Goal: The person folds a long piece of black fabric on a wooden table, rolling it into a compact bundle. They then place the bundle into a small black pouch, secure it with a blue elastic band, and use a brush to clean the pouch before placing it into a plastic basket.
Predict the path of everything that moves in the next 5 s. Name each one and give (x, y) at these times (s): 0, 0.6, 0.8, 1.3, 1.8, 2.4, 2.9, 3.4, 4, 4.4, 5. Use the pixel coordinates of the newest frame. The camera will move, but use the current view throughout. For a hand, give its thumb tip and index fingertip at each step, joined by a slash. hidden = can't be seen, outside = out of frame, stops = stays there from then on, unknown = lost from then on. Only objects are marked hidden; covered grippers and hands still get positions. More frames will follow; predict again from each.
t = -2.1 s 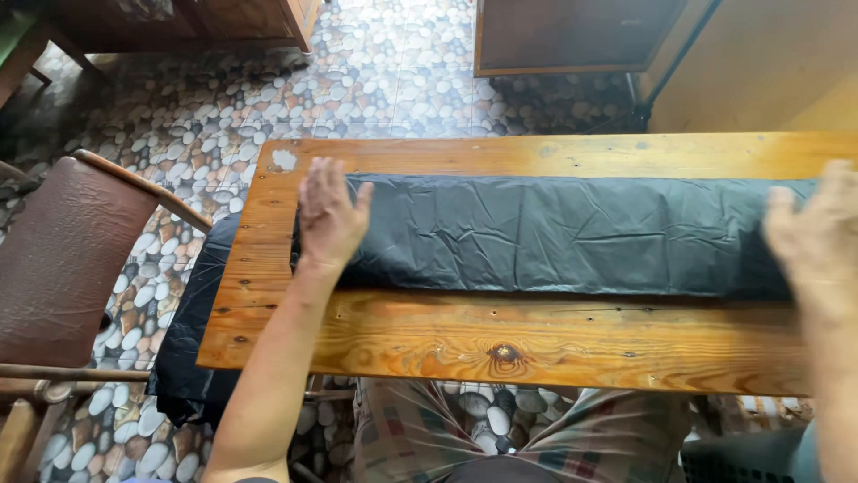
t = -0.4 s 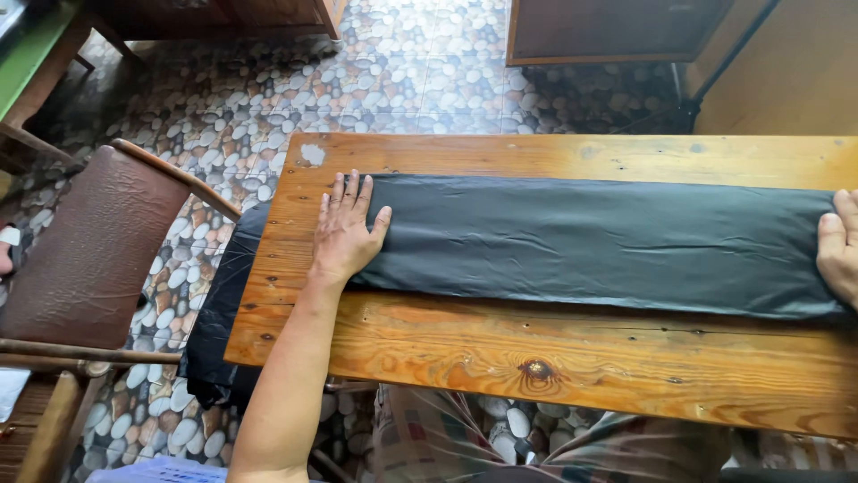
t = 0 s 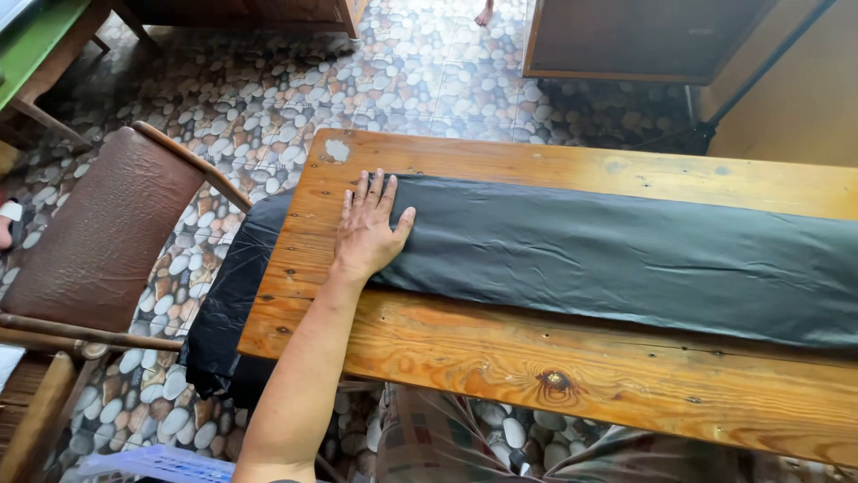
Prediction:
long black fabric: (637, 262) (625, 258) (627, 257) (612, 255) (607, 252) (617, 256) (611, 255) (615, 255) (620, 256) (625, 258) (635, 256)
left hand: (413, 213)/(394, 181) (415, 210)/(396, 177) (416, 209)/(397, 177) (415, 207)/(396, 175) (383, 194)/(357, 196) (386, 190)/(366, 196) (356, 192)/(365, 199) (429, 247)/(389, 214) (418, 276)/(418, 217) (423, 278)/(439, 226) (446, 288)/(467, 251)

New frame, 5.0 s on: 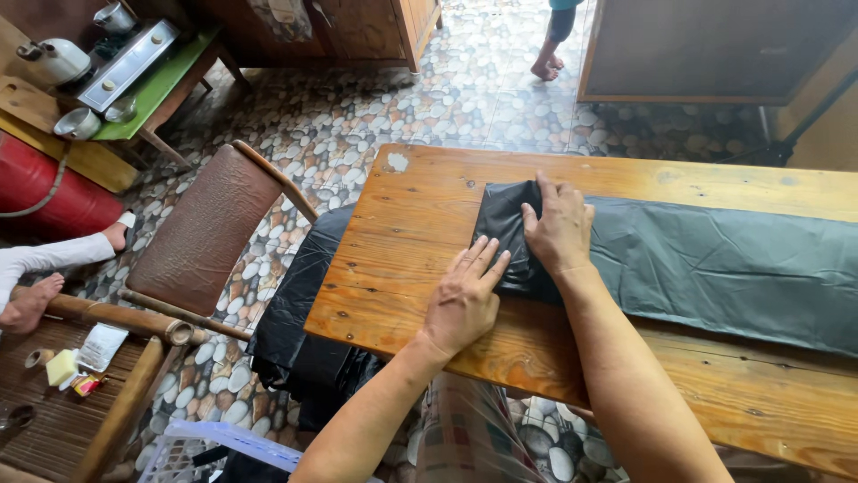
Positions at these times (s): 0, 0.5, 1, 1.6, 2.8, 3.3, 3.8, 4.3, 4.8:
long black fabric: (684, 264) (688, 266) (684, 265) (682, 263) (690, 265) (705, 264) (715, 272) (728, 273) (729, 273)
left hand: (489, 288)/(510, 253) (530, 222)/(529, 196) (531, 245)/(534, 205) (527, 241)/(530, 200) (509, 211)/(501, 184) (495, 216)/(475, 226) (497, 228)/(487, 222) (513, 241)/(495, 220) (512, 243)/(495, 220)
right hand: (524, 207)/(542, 173) (530, 212)/(540, 182) (480, 213)/(505, 186) (505, 208)/(519, 185) (496, 225)/(518, 205) (499, 227)/(519, 204) (502, 224)/(519, 199) (507, 217)/(524, 188) (532, 205)/(530, 184)

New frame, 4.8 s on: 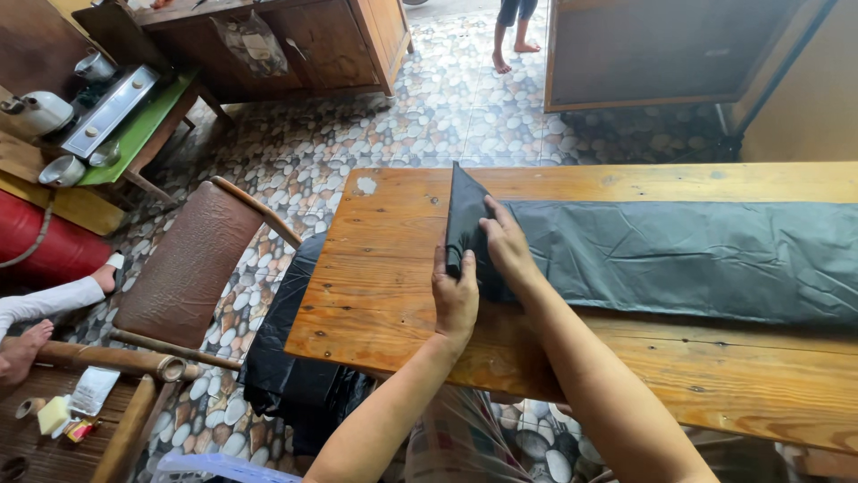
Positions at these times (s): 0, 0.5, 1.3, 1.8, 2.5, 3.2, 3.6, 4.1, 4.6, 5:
long black fabric: (664, 259) (677, 259) (698, 262) (706, 256) (699, 250) (684, 250) (680, 252) (679, 250) (687, 253) (697, 249)
left hand: (468, 249)/(452, 229) (505, 268)/(493, 220) (521, 298)/(514, 244) (508, 295)/(512, 261) (553, 235)/(543, 206) (523, 200)/(505, 207) (529, 205)/(509, 209) (525, 207)/(504, 190) (552, 226)/(545, 201) (558, 234)/(555, 205)
right hand: (488, 213)/(486, 193) (497, 184)/(505, 197) (539, 215)/(558, 201) (558, 229)/(568, 204) (559, 237)/(563, 216) (552, 235)/(556, 211) (554, 236)/(560, 211) (552, 236)/(558, 210) (560, 236)/(563, 212) (559, 240)/(562, 214)

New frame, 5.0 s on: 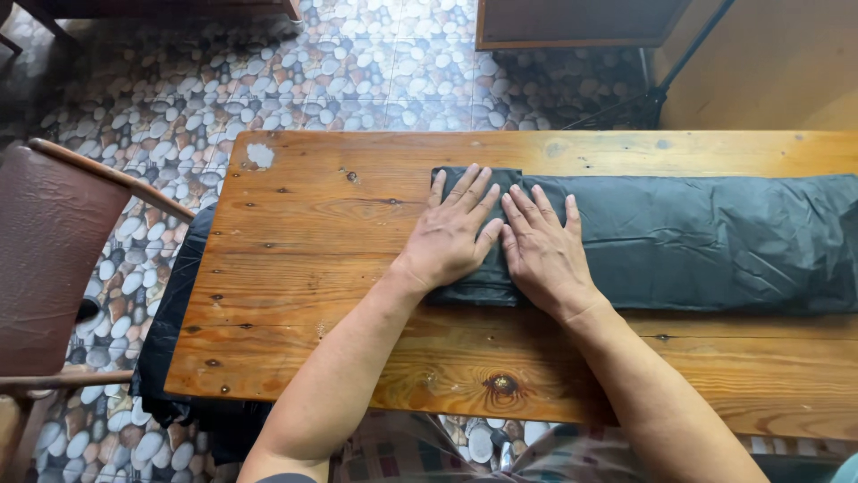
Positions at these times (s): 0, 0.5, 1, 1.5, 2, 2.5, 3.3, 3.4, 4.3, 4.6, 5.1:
long black fabric: (650, 243) (672, 244) (658, 242) (648, 247) (652, 246) (658, 249) (650, 246) (648, 249) (645, 247) (647, 250) (664, 248)
left hand: (501, 224)/(497, 187) (509, 238)/(516, 198) (510, 241)/(511, 198) (511, 239)/(511, 196) (511, 238)/(512, 195) (511, 241)/(510, 200) (510, 242)/(510, 200) (510, 242)/(509, 200) (511, 242)/(511, 200) (504, 237)/(511, 199) (458, 207)/(435, 186)
right hand: (502, 230)/(505, 197) (507, 220)/(521, 182) (635, 166)/(617, 155) outside/(804, 169) outside (609, 215)/(623, 183) (578, 234)/(585, 195) (598, 228)/(605, 192) (524, 302)/(531, 255) (514, 266)/(529, 213) (497, 260)/(508, 217)

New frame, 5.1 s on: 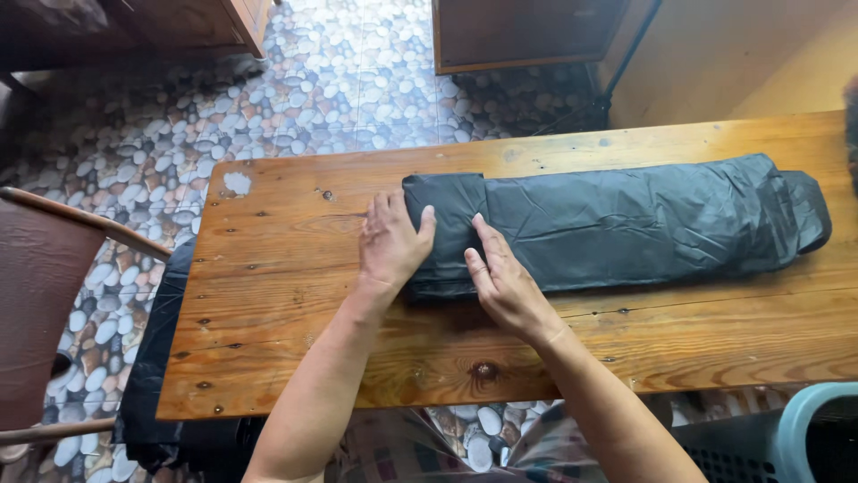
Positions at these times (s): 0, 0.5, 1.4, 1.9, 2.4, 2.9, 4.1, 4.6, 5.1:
long black fabric: (613, 228) (644, 229) (677, 224) (672, 224) (663, 225) (633, 250) (600, 248) (612, 249) (609, 248)
left hand: (430, 212)/(407, 195) (475, 258)/(454, 229) (550, 304)/(533, 225) (535, 230)/(516, 191) (557, 228)/(540, 189) (522, 251)/(511, 203) (536, 253)/(545, 209) (561, 255)/(560, 209) (584, 262)/(565, 214)
right hand: (468, 253)/(475, 215) (493, 234)/(493, 210) (565, 231)/(573, 196) (565, 231)/(569, 198) (570, 235)/(574, 211) (531, 254)/(538, 228) (817, 210)/(796, 194) (570, 238)/(575, 204) (636, 220)/(653, 192)

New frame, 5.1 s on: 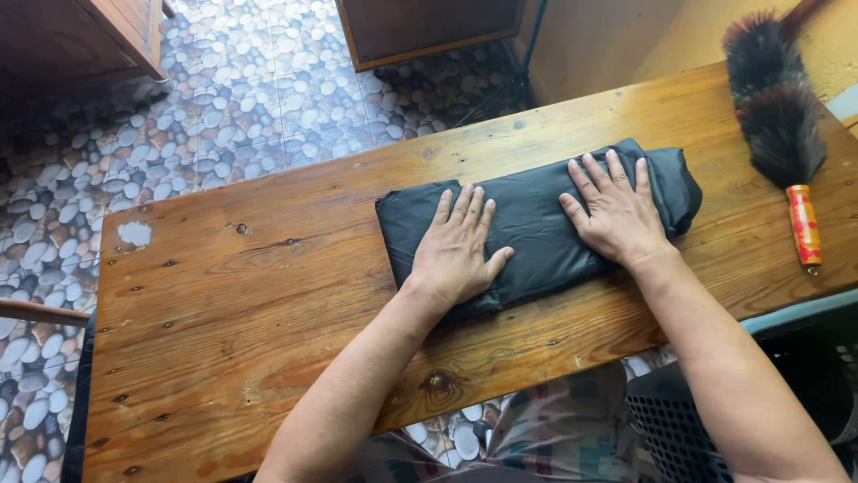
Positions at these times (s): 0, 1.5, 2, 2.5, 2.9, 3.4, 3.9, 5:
long black fabric: (539, 231) (537, 230) (537, 228) (546, 223) (542, 227) (550, 224) (556, 222) (483, 244)
right hand: (559, 198)/(571, 167) (753, 187)/(750, 180) (664, 249)/(656, 246) (639, 232)/(651, 218) (683, 211)/(693, 217) (673, 199)/(674, 183) (587, 229)/(610, 216) (539, 244)/(529, 225)

